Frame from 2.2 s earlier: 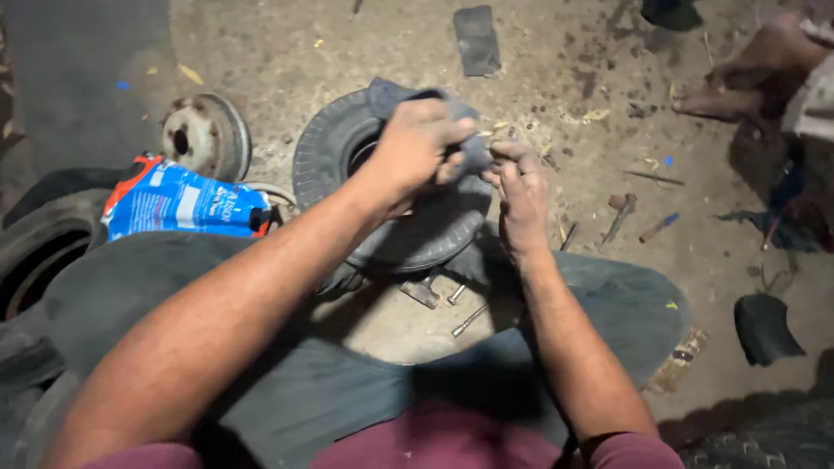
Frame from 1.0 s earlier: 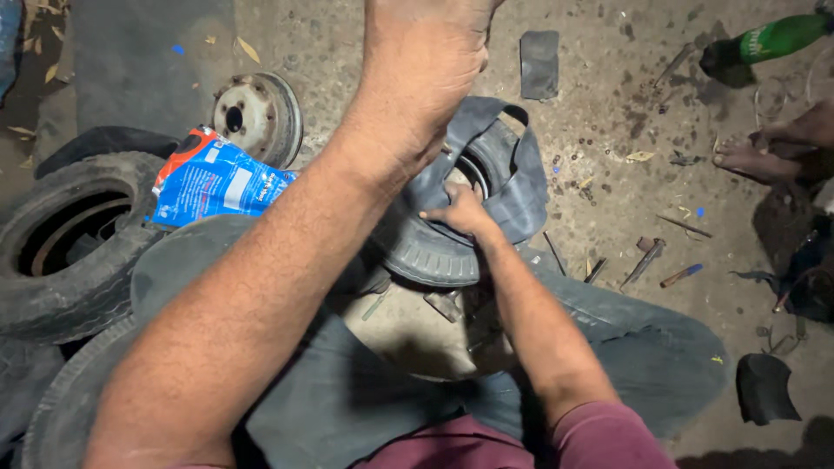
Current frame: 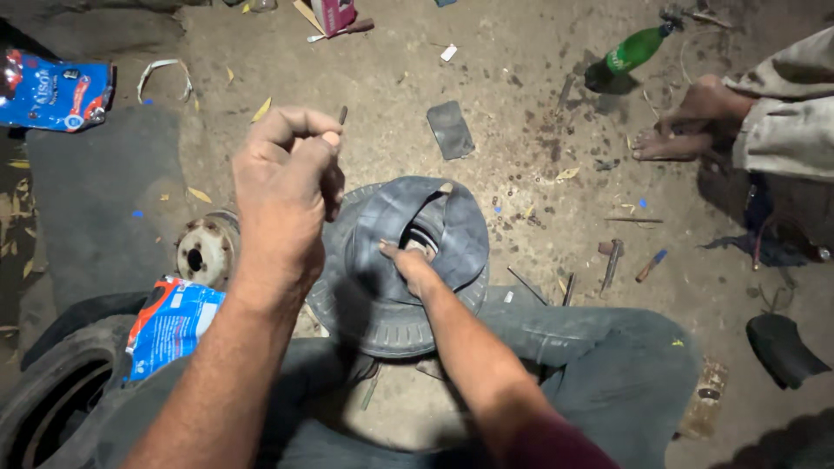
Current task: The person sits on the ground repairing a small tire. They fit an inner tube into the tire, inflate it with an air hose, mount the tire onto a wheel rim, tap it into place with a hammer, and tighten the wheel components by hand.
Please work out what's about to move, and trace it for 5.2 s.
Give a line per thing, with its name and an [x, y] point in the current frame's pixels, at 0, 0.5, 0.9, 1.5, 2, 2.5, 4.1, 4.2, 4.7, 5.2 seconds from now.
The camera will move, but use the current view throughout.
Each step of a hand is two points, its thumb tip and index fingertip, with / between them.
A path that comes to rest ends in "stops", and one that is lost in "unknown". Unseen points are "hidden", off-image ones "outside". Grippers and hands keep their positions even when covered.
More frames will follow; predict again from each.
small gray tire: [397, 271] [393, 273] [400, 261] [406, 260] [407, 261] [411, 257] [395, 248] [394, 240] [401, 238] [403, 239]
black rubber inner tube: [420, 234] [415, 231] [398, 207] [412, 209] [424, 211] [434, 213] [369, 219] [369, 218] [407, 198] [393, 202]
left hand: [330, 134]/[331, 130] [346, 133]/[345, 132] [333, 134]/[334, 132] [342, 112]/[343, 110] [341, 122]/[342, 147] [340, 111]/[330, 154] unknown
right hand: [371, 247]/[375, 258] [346, 304]/[359, 293] [369, 273]/[399, 265] [365, 286]/[361, 273] [381, 228]/[401, 223] [362, 270]/[373, 264] [353, 317]/[380, 285] [371, 288]/[395, 260] [388, 218]/[404, 229] [362, 258]/[382, 253]

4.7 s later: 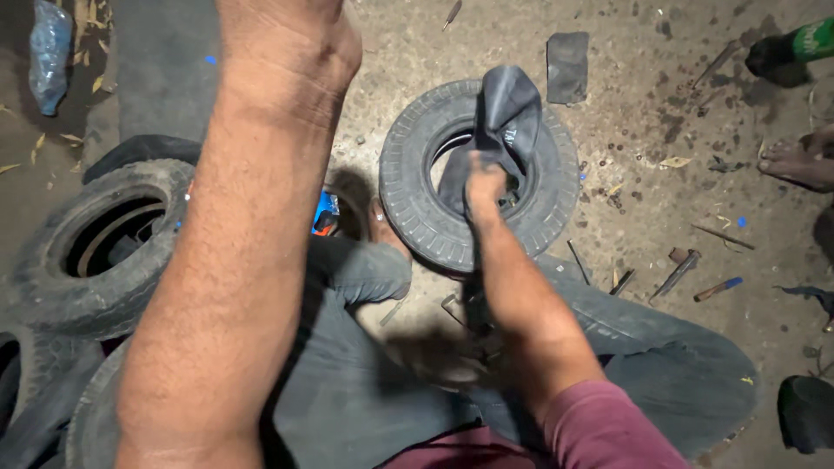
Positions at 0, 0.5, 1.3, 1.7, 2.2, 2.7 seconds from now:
small gray tire: [478, 175] [478, 176] [487, 188] stops
black rubber inner tube: [498, 133] [480, 132] [475, 144] [470, 152] [481, 149] [501, 165]
right hand: [471, 149]/[482, 165] [429, 183]/[449, 184] [437, 187]/[449, 188] [427, 190]/[442, 183] [432, 146]/[454, 160] [428, 165]/[444, 169]

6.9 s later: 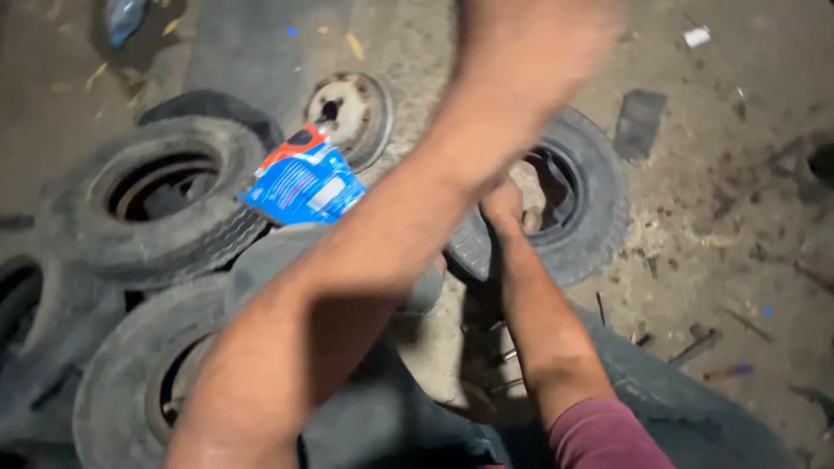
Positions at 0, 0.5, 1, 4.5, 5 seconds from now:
small gray tire: [537, 195] [533, 202] [517, 195] [516, 202] [516, 202]
black rubber inner tube: [554, 182] [553, 189] [540, 183] [520, 165] [520, 165]
yellow air hose with blue nozzle: hidden hidden hidden [353, 42] [472, 256]
right hand: [480, 157]/[497, 153] [446, 190]/[464, 158] [499, 213]/[504, 205] [552, 294]/[553, 253] [742, 308]/[703, 294]

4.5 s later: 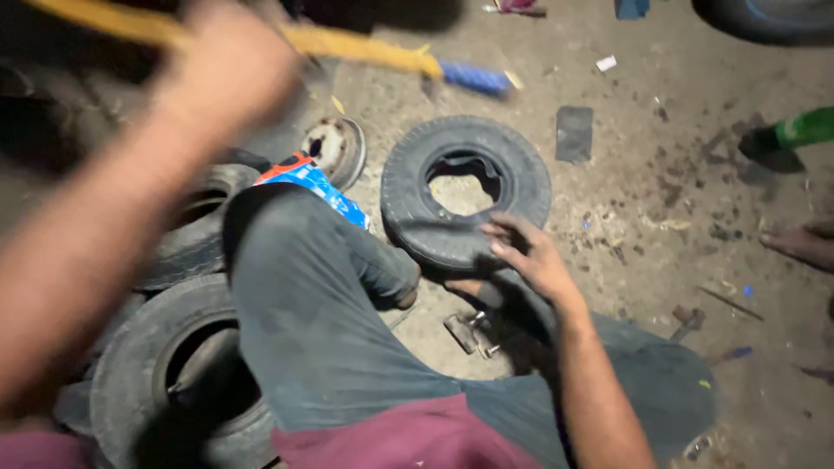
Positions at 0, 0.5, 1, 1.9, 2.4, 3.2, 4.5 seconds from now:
yellow air hose with blue nozzle: [293, 39] [437, 242] [379, 254] [380, 267] [379, 265] [362, 253] [355, 256]
left hand: [278, 71]/[287, 53] [487, 250]/[496, 240] [439, 215]/[439, 211] [442, 219]/[451, 222] [462, 220]/[466, 219] [461, 205]/[467, 197] [457, 209]/[465, 201]
right hand: [497, 249]/[498, 221] [684, 255]/[650, 251] [566, 220]/[552, 243] [581, 255]/[567, 260] [590, 240]/[567, 244] [469, 211]/[478, 211] [469, 220]/[478, 218]

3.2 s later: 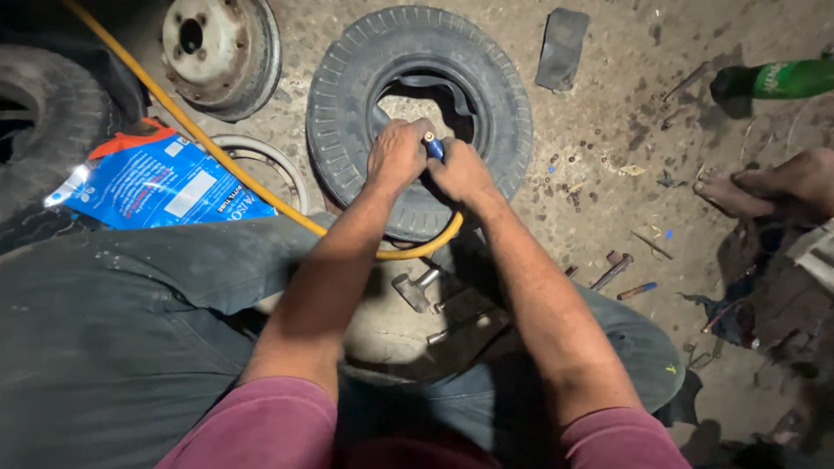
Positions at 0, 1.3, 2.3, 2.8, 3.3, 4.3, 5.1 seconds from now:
yellow air hose with blue nozzle: [287, 208] [277, 212] [260, 189] [257, 197] [256, 193] [283, 205] [286, 216]
left hand: [419, 145]/[427, 135] [413, 150]/[424, 140] [370, 229]/[392, 180] [371, 227]/[397, 171] [376, 217]/[385, 179] [403, 164]/[411, 160] [423, 157]/[422, 155]
right hand: [431, 159]/[440, 156] [429, 168]/[439, 163] [411, 176]/[422, 169] [417, 166]/[420, 155] [403, 164]/[415, 155] [416, 173]/[430, 168] [411, 179]/[426, 173]

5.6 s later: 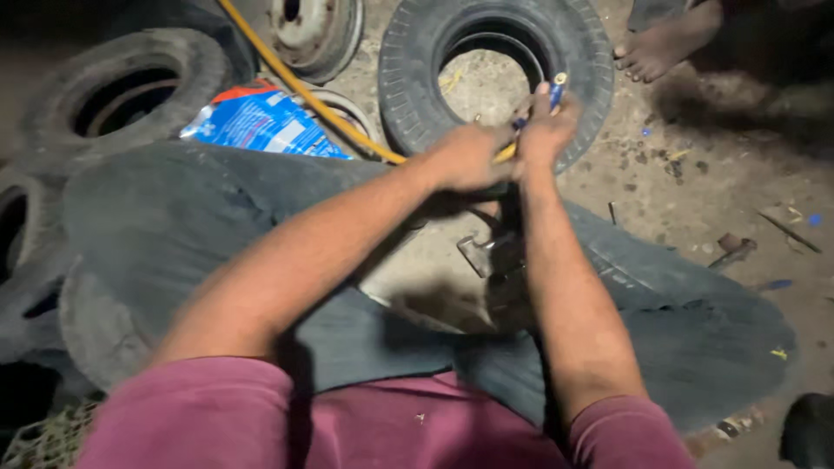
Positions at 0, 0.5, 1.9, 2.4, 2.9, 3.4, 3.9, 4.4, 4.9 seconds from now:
small gray tire: [495, 81] [499, 78] [525, 103] stops
yellow air hose with blue nozzle: [371, 146] [108, 80] [38, 167] hidden hidden hidden hidden hidden hidden
blue and orange plastic bag: [261, 125] [261, 125] [261, 125] [261, 125] [261, 125] [268, 145] [332, 97] [458, 1] [135, 173]
white wheel rim half: [339, 120] [339, 120] hidden hidden hidden [326, 126] [298, 107] [546, 76] [549, 127]
left hand: [512, 170]/[503, 145] [82, 106]/[77, 93] [196, 233]/[201, 218] unknown
right hand: [548, 84]/[546, 93] [435, 167]/[467, 114] [523, 200]/[540, 176] [548, 208]/[567, 188] [546, 203]/[564, 185] [544, 220]/[562, 201] [542, 186]/[548, 174] [563, 92]/[574, 69] [590, 154]/[629, 102]

